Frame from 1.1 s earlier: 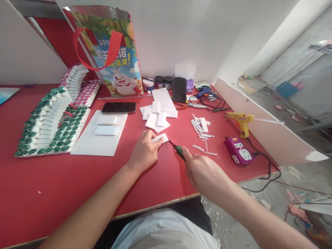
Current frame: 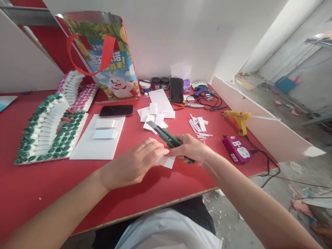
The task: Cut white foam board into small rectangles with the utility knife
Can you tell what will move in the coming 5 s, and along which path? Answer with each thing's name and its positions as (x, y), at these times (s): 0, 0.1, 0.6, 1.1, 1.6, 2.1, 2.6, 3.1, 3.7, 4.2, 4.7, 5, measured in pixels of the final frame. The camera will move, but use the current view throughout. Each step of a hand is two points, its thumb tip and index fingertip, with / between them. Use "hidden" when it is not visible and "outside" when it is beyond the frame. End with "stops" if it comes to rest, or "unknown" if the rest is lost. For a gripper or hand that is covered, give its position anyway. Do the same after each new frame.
green utility knife: (169, 138) (171, 135) (171, 139) (190, 130) (171, 138) (170, 132) (168, 131) (170, 128) (162, 130) stops
small white foam rectangle: (167, 160) (164, 156) (152, 147) (150, 159) (156, 154) (156, 145) (157, 144) (158, 143) (154, 144) stops
left hand: (154, 159)/(172, 152) (156, 158)/(170, 145) (153, 147)/(150, 143) (150, 158)/(152, 154) (157, 151)/(158, 145) (152, 145)/(153, 145) (154, 147)/(157, 144) (155, 146)/(157, 146) (143, 146)/(146, 146) (145, 147)/(147, 143) (148, 147)/(149, 142) (148, 148)/(149, 141)
right hand: (164, 154)/(173, 150) (164, 151)/(174, 146) (157, 144)/(164, 147) (176, 133)/(182, 135) (159, 151)/(170, 147) (159, 144)/(170, 139) (159, 141)/(167, 138) (163, 139)/(172, 136) (160, 143)/(164, 139) (160, 142)/(162, 139) stops

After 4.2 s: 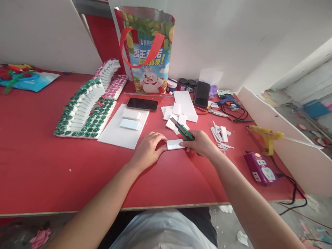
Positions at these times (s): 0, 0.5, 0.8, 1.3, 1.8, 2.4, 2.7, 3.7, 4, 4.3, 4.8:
green utility knife: (184, 133) (185, 132) (184, 132) (181, 127) stops
small white foam rectangle: (175, 145) (175, 144) (175, 144) (172, 138) stops
left hand: (166, 145)/(169, 142) (169, 147)/(171, 142) (169, 147)/(171, 141) (164, 140)/(167, 136) (163, 140)/(167, 133) (158, 139)/(167, 132) (165, 141)/(167, 133) (159, 137)/(166, 130) (164, 142)/(168, 132) (160, 138)/(167, 131) (161, 135)/(167, 133)
right hand: (181, 144)/(183, 141) (180, 143)/(181, 140) (181, 143)/(180, 139) (177, 139)/(181, 137) stops

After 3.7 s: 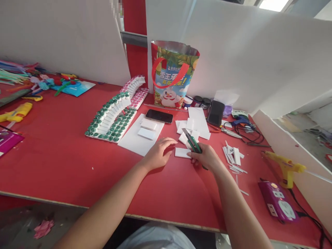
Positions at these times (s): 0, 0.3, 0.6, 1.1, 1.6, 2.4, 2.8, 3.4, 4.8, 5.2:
green utility knife: (193, 144) (194, 144) (193, 144) (193, 143) (192, 143) (193, 144) (192, 144) (192, 144) (193, 156) (193, 156)
left hand: (171, 151)/(178, 145) (176, 156)/(180, 147) (172, 151)/(179, 145) (173, 148)/(178, 148) (173, 147)/(179, 148) (173, 153)/(179, 151) (173, 154)/(179, 151) (186, 157)/(188, 156) (182, 156)/(185, 154) (182, 155)/(185, 153)
right hand: (187, 153)/(192, 153) (188, 154)/(192, 152) (188, 154)/(192, 153) (188, 153)/(192, 152) (187, 153)/(192, 152) (187, 154)/(191, 152) (186, 155)/(191, 152) (186, 154)/(192, 152) (198, 165)/(192, 157) (202, 170)/(193, 159)

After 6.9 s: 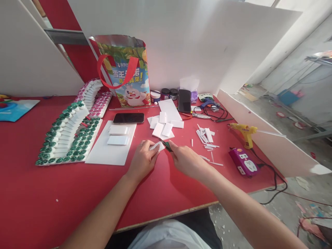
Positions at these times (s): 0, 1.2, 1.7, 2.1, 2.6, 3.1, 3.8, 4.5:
green utility knife: (167, 145) (190, 152) (165, 137) (189, 124) (185, 126) stops
small white foam rectangle: (158, 147) (160, 146) (152, 138) (159, 141) (145, 137) (142, 136) stops
small white template piece: hidden hidden hidden hidden hidden (131, 133) (154, 130) (152, 132)
left hand: (158, 150)/(162, 146) (158, 149)/(160, 138) (149, 142)/(143, 126) (156, 145)/(156, 130) (143, 138)/(136, 124) (134, 132)/(123, 121) (157, 131)/(153, 118) (153, 134)/(155, 124)
right hand: (175, 154)/(169, 145) (187, 159)/(187, 154) (168, 145)/(168, 146) (187, 133)/(187, 133) (182, 134)/(185, 136) stops

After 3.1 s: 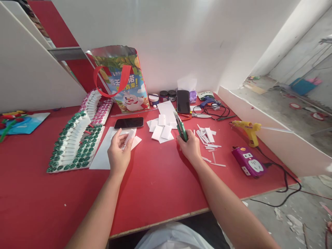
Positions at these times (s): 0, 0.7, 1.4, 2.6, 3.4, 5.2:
green utility knife: (181, 128) (182, 128) (182, 127) (176, 133) (174, 134) (175, 137)
white foam board piece: (157, 133) (157, 132) (153, 133) (168, 142) (166, 149) (164, 144)
small white template piece: (129, 138) (152, 134) (150, 135) (158, 144) (159, 147) (140, 143)
left hand: (132, 137)/(121, 127) (155, 134)/(150, 122) (152, 137)/(152, 127) (158, 149)/(158, 135) (164, 152)/(161, 140) (146, 138)/(151, 136)
right hand: (179, 136)/(182, 137) (179, 136)/(183, 136) (179, 135)/(183, 137) (171, 139)/(176, 141) (167, 142)/(169, 136) (166, 143)/(172, 144)

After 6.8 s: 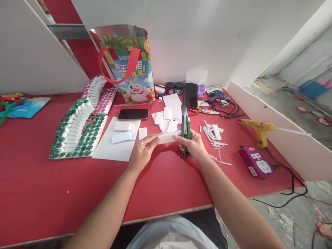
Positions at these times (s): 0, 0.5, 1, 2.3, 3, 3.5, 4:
green utility knife: (185, 130) (181, 132) (181, 133) (175, 139) stops
white foam board piece: (169, 138) (166, 139) (168, 142) (169, 146) stops
small white template piece: (165, 138) (164, 139) (166, 143) (167, 147) stops
left hand: (161, 138)/(164, 134) (161, 139)/(160, 132) (162, 139)/(161, 136) (161, 144)/(164, 145) (159, 143)/(161, 146) stops
right hand: (174, 135)/(181, 137) (171, 136)/(175, 139) (173, 137)/(176, 137) (173, 148)/(170, 142) stops

